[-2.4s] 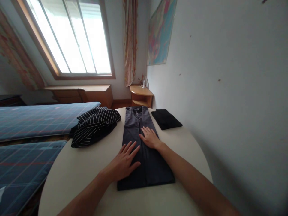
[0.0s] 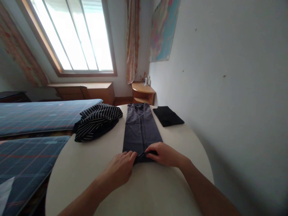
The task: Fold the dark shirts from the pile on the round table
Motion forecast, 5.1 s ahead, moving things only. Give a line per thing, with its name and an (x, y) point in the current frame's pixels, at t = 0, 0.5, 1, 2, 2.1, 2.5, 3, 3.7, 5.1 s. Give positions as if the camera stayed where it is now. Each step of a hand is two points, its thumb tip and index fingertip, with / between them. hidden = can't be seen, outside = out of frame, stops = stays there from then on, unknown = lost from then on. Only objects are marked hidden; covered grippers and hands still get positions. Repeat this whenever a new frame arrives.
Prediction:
dark navy shirt: (141, 133) (141, 133) (142, 131) (140, 137) (142, 143) (143, 152) (143, 153) (142, 148) (143, 158)
left hand: (128, 169)/(136, 161) (139, 167)/(139, 160) (131, 155)/(135, 151) (130, 143)/(131, 141) (130, 150)/(132, 146) (131, 156)/(134, 151) (130, 156)/(133, 150) (131, 143)/(133, 136) (132, 147)/(133, 145)
right hand: (147, 157)/(144, 155) (145, 156)/(143, 154) (148, 149)/(146, 149) (145, 143)/(141, 139) (147, 149)/(142, 144) (152, 157)/(152, 150) (154, 155)/(154, 153) (150, 141)/(149, 139) (150, 147)/(149, 146)

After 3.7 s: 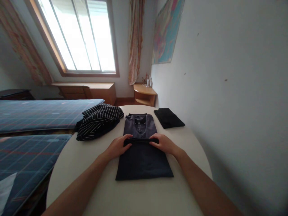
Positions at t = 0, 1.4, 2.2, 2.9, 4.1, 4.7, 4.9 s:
dark navy shirt: (142, 149) (143, 159) (146, 172) (148, 178) stops
left hand: (131, 144)/(133, 137) (132, 147)/(133, 146) (132, 150)/(132, 150) (131, 155)/(133, 152) (121, 133)/(123, 134) (132, 136)/(132, 135) (131, 135)/(131, 134)
right hand: (150, 143)/(149, 140) (150, 148)/(149, 147) (153, 152)/(153, 152) (153, 152)/(153, 151) (153, 143)/(152, 140) stops

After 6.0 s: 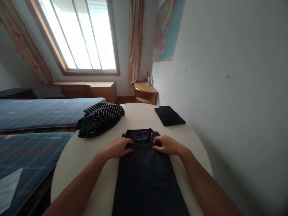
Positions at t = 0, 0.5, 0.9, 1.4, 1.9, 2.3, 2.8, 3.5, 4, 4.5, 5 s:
dark navy shirt: (146, 176) (145, 174) (145, 176) (145, 175) (145, 175) (144, 175) (146, 163) (149, 155) (150, 151) stops
left hand: (132, 150)/(132, 147) (129, 135)/(130, 133) (130, 141)/(131, 138) (130, 136)/(129, 134) (129, 135)/(129, 130) (129, 134)/(130, 129) (156, 168)/(154, 148) (153, 170)/(156, 153) (153, 180)/(168, 172) (154, 181)/(167, 178) (159, 181)/(167, 166)
right hand: (154, 148)/(154, 146) (153, 133)/(151, 132) (154, 140)/(152, 138) (158, 137)/(156, 136) (157, 133)/(155, 129) (150, 139)/(147, 133) (153, 137)/(155, 131) (147, 138)/(145, 131) (151, 135)/(151, 129) (149, 138)/(150, 131) (151, 136)/(150, 131)

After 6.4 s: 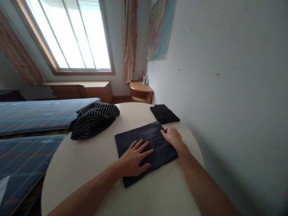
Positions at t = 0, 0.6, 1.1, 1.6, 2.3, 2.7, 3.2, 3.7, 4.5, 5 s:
dark navy shirt: (146, 150) (146, 150) (146, 151) (146, 151) (146, 151) (146, 151) (146, 151) (145, 148) (144, 148) (136, 156)
left hand: (149, 167)/(154, 151) (150, 173)/(158, 156) (150, 173)/(158, 156) (150, 173)/(159, 158) (148, 155)/(149, 143) (141, 147)/(141, 135) (146, 142)/(142, 133) (154, 178)/(159, 159) (125, 141)/(128, 137) (118, 135)/(120, 138)
right hand: (162, 130)/(166, 132) (162, 130)/(167, 132) (162, 129)/(166, 130) (163, 130)/(161, 127) (163, 130)/(166, 131) (162, 131)/(166, 131) (162, 131)/(166, 131) (163, 130)/(166, 131) (153, 119)/(156, 118) (127, 133)/(126, 132)

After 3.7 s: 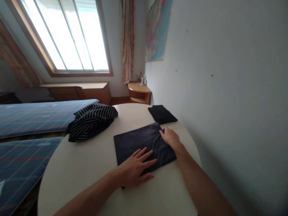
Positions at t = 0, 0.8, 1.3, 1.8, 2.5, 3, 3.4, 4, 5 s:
dark navy shirt: (144, 149) (141, 149) (133, 158) (135, 155) (135, 154) (133, 154) (134, 153) (141, 150) (146, 144)
left hand: (153, 178)/(157, 160) (124, 142)/(127, 138) (116, 137)/(118, 139) (119, 135)/(119, 137) (125, 138)/(128, 133) (121, 137)/(123, 131) (138, 153)/(135, 137) (140, 153)/(136, 137) (140, 147)/(138, 135)
right hand: (161, 131)/(164, 131) (151, 120)/(154, 119) (125, 134)/(124, 133) (116, 154)/(119, 148) (119, 160)/(118, 151) (135, 141)/(137, 133) (139, 139)/(143, 141) (144, 134)/(148, 136) (147, 130)/(149, 127)

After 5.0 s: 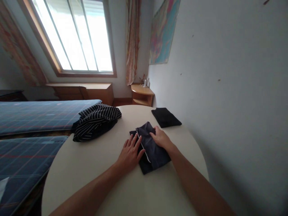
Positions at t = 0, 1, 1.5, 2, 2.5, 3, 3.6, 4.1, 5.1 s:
dark navy shirt: (150, 148) (165, 110) (166, 115) stops
black shirt with white stripes: (97, 121) (97, 121) (97, 121) (97, 121) (97, 121) (102, 119) (125, 131) (129, 138) (122, 147)
left hand: (144, 150)/(142, 137) (141, 152)/(140, 141) (141, 152)/(141, 141) (141, 152)/(140, 141) (123, 130)/(123, 121) (111, 123)/(113, 119) (132, 149)/(135, 131) (128, 134)/(125, 131) (127, 138)/(128, 135)
right hand: (151, 133)/(152, 130) (165, 103)/(167, 100) (167, 109)/(169, 107) (160, 111)/(161, 109) (147, 133)/(147, 128) (148, 133)/(146, 129) (147, 137)/(145, 137) (152, 130)/(150, 128) (149, 140)/(148, 136)

